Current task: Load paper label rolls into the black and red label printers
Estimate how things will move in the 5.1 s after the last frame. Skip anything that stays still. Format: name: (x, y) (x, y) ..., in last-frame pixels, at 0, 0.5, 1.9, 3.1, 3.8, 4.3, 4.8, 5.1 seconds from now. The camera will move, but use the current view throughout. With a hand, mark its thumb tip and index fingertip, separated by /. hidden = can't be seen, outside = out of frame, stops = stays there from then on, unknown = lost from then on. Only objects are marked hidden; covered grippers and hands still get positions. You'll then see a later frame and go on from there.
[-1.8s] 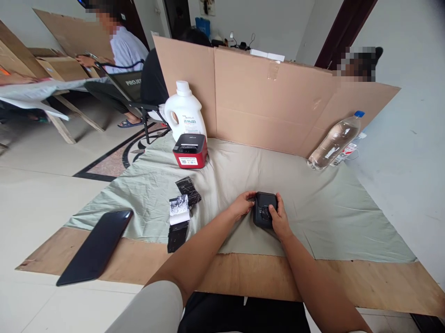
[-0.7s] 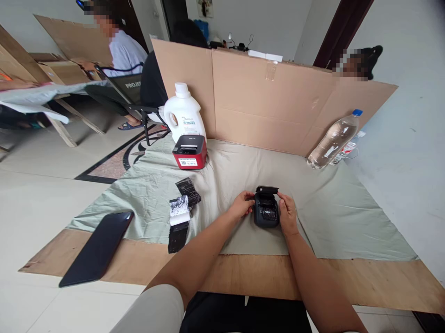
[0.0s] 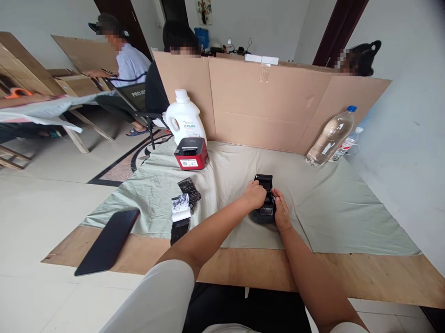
small white and black label roll: (181, 206) (181, 206) (227, 207) (267, 195) stops
black marbled label roll: hidden (267, 191) (153, 233) stops
left hand: (265, 199)/(266, 200) (264, 198)/(264, 191) (229, 204)/(231, 199) (265, 198)/(266, 195) (259, 197)/(266, 194) (260, 196)/(265, 193) (263, 200)/(265, 194) (265, 196)/(267, 192)
right hand: (277, 197)/(273, 189) (279, 197)/(272, 191) (271, 203)/(269, 193) (270, 205)/(268, 202) (270, 205)/(266, 205) (272, 206)/(267, 205) (271, 206)/(267, 206) (273, 204)/(269, 203)

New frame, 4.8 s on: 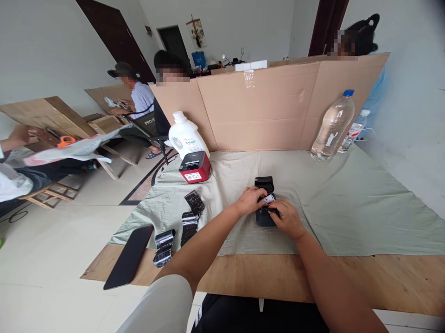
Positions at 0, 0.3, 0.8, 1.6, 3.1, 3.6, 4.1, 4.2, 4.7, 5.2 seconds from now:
black label printer: (265, 212) (265, 212) (264, 211) (267, 211) (323, 164) (328, 169) stops
red label printer: (195, 166) (195, 166) (195, 166) (195, 166) (195, 166) (195, 166) (212, 166) (226, 169) (264, 211) (262, 210)
left hand: (265, 204)/(267, 198) (267, 200)/(269, 196) (266, 203)/(266, 202) (258, 204)/(266, 201) (257, 217)/(260, 217) (195, 168)/(193, 165) (190, 165)/(199, 163) (201, 170)/(212, 165) (238, 224)/(244, 212) (245, 215)/(253, 197)
right hand: (272, 210)/(268, 210) (274, 208)/(270, 207) (271, 210)/(268, 211) (275, 204)/(270, 201) (314, 169)/(326, 161) (216, 173)/(219, 163) (214, 176)/(214, 163) (228, 182)/(230, 168) (274, 239)/(282, 216) (270, 227)/(266, 222)

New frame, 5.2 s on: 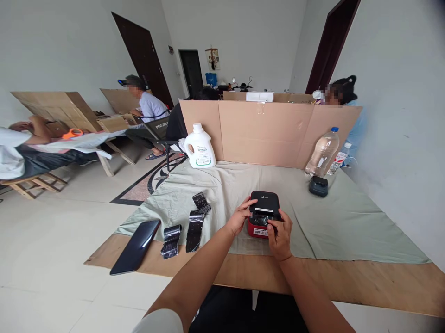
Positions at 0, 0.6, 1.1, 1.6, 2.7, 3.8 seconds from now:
black label roll with long tail: (195, 227) (195, 227) (195, 227) (195, 227) (251, 232) (264, 216)
black marbled label roll with white core: hidden hidden hidden (217, 197) (173, 213) (173, 213)
left hand: (250, 215)/(257, 201) (252, 209)/(257, 196) (265, 214)/(266, 209) (222, 191)/(220, 187) (255, 235)/(259, 224) (263, 208)/(265, 210)
right hand: (271, 225)/(268, 222) (276, 225)/(283, 210) (276, 224)/(280, 211) (272, 224)/(278, 211) (264, 226)/(281, 211) (273, 230)/(267, 223)

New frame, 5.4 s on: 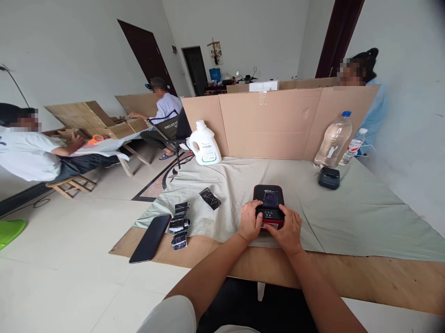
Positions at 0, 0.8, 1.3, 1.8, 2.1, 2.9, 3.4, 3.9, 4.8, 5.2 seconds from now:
black label printer: (329, 178) (329, 178) (329, 178) (329, 178) (329, 178) (290, 185) (264, 213) stops
red label printer: (269, 206) (268, 204) (229, 170) (214, 167) stops
right hand: (265, 222)/(280, 206) (288, 224)/(286, 202) (273, 225)/(271, 210) (254, 258)/(247, 238) (281, 208)/(280, 196) (290, 192)/(292, 181) (258, 223)/(264, 209) (270, 206)/(274, 196) (271, 212)/(276, 198) (272, 209)/(275, 199)

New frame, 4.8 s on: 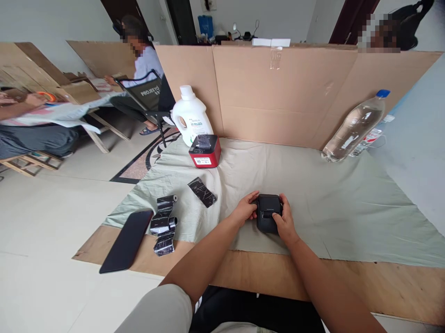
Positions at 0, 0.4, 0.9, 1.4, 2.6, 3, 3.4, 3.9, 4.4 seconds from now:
small white and black label roll: hidden hidden hidden hidden hidden (272, 201) (273, 202) (243, 215) (189, 221)
black marbled label roll: (163, 230) (163, 230) (163, 230) (163, 230) (163, 230) (163, 230) (163, 230) (163, 235) (163, 240)
left hand: (256, 209)/(259, 190) (257, 210)/(259, 194) (257, 211)/(260, 194) (257, 210)/(261, 193) (273, 204)/(272, 203) (270, 206)/(269, 200) (270, 206)/(270, 200) (245, 213)/(244, 210) (172, 227)/(179, 220)
right hand: (274, 211)/(280, 194) (276, 207)/(279, 195) (277, 211)/(278, 196) (277, 211)/(279, 196) (281, 204)/(278, 195) stops

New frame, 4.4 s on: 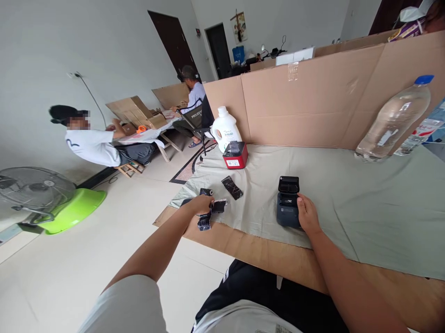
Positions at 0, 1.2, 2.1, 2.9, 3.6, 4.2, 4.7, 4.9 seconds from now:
black label printer: (289, 204) (291, 205) (291, 207) (286, 204) (367, 166) (369, 171) stops
red label printer: (235, 155) (235, 155) (235, 155) (235, 155) (235, 155) (235, 155) (251, 152) (279, 167)
black marbled label roll: (204, 220) (289, 205) hidden hidden hidden hidden hidden hidden
left hand: (210, 210)/(215, 206) (292, 200)/(294, 200) (285, 194)/(287, 197) unknown
right hand: (301, 199)/(295, 194) (302, 200)/(298, 194) (302, 198)/(303, 192) (277, 218)/(290, 196) (363, 174)/(379, 165) (258, 165)/(260, 154) (253, 165)/(256, 151) (282, 186)/(287, 168)

